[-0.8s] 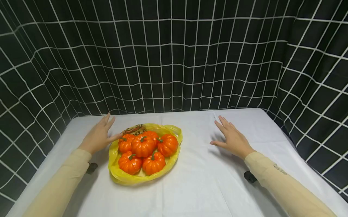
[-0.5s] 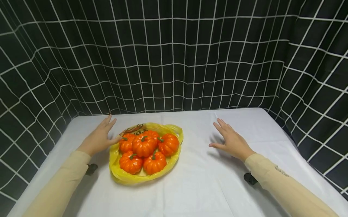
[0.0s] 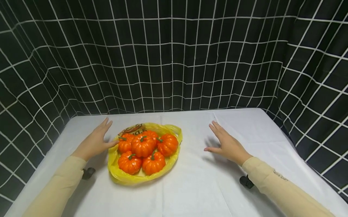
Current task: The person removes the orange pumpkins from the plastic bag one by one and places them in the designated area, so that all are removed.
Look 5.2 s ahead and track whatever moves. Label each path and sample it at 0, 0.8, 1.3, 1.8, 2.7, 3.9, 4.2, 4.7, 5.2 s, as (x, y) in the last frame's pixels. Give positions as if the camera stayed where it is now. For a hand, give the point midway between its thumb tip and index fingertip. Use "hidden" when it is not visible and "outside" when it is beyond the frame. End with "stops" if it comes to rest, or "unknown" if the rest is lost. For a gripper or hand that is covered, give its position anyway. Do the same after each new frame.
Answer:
left hand: (129, 130) (128, 133) (128, 135) (129, 135) (127, 137) stops
right hand: (212, 134) (204, 136) (199, 137) (193, 138) (185, 139) (179, 139) (177, 138) stops

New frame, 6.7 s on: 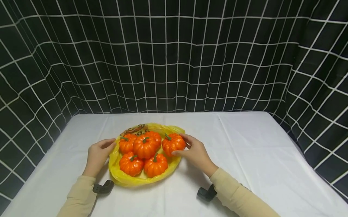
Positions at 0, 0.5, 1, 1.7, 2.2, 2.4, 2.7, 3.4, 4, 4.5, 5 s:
small orange pumpkin: (173, 145) (177, 142) (186, 140) (195, 143) (200, 144) (200, 143) stops
right hand: (183, 139) (187, 138) (195, 137) (204, 138) (209, 138) (209, 138) (210, 138) stops

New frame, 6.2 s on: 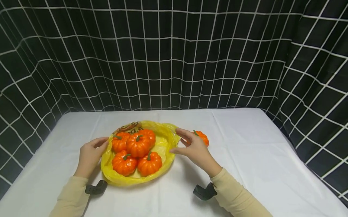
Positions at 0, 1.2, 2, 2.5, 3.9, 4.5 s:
small orange pumpkin: (138, 145) (138, 145) (139, 144) (139, 142) (174, 140) (195, 135)
right hand: (180, 136) (152, 140) (150, 138) (151, 137) (183, 136) (202, 132)

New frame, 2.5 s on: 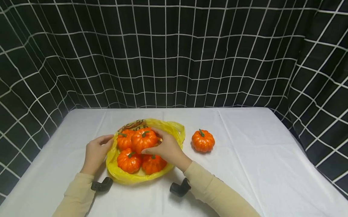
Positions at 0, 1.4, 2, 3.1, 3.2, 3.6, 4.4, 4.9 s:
small orange pumpkin: (145, 140) (179, 139) (201, 135) (234, 135) (235, 136) (236, 139) (234, 142) (233, 142)
right hand: (157, 136) (189, 135) (209, 131) (241, 131) (240, 132) (241, 134) (239, 138) (239, 138)

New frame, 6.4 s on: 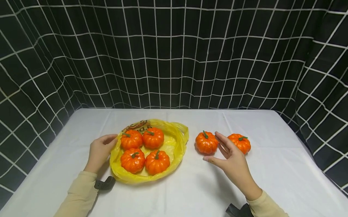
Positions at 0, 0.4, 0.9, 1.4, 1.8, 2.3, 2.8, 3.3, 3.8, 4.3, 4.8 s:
small orange pumpkin: (157, 163) (157, 163) (157, 163) (157, 163) (157, 163) (157, 163) (158, 162) (165, 153) (185, 158) (209, 160) (235, 160)
right hand: (214, 141) (196, 146) (182, 146) (173, 148) (169, 151) (169, 153) (167, 154) (175, 146) (194, 150) (216, 153) (241, 153)

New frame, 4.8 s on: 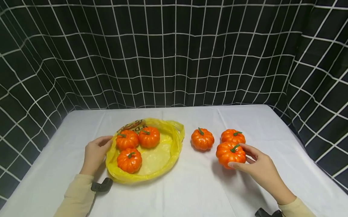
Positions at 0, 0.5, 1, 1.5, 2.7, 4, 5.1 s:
small orange pumpkin: (231, 155) (247, 156) (260, 151) (265, 141) stops
right hand: (236, 148) (251, 150) (264, 145) (269, 137) (268, 133) (265, 125) (174, 132)

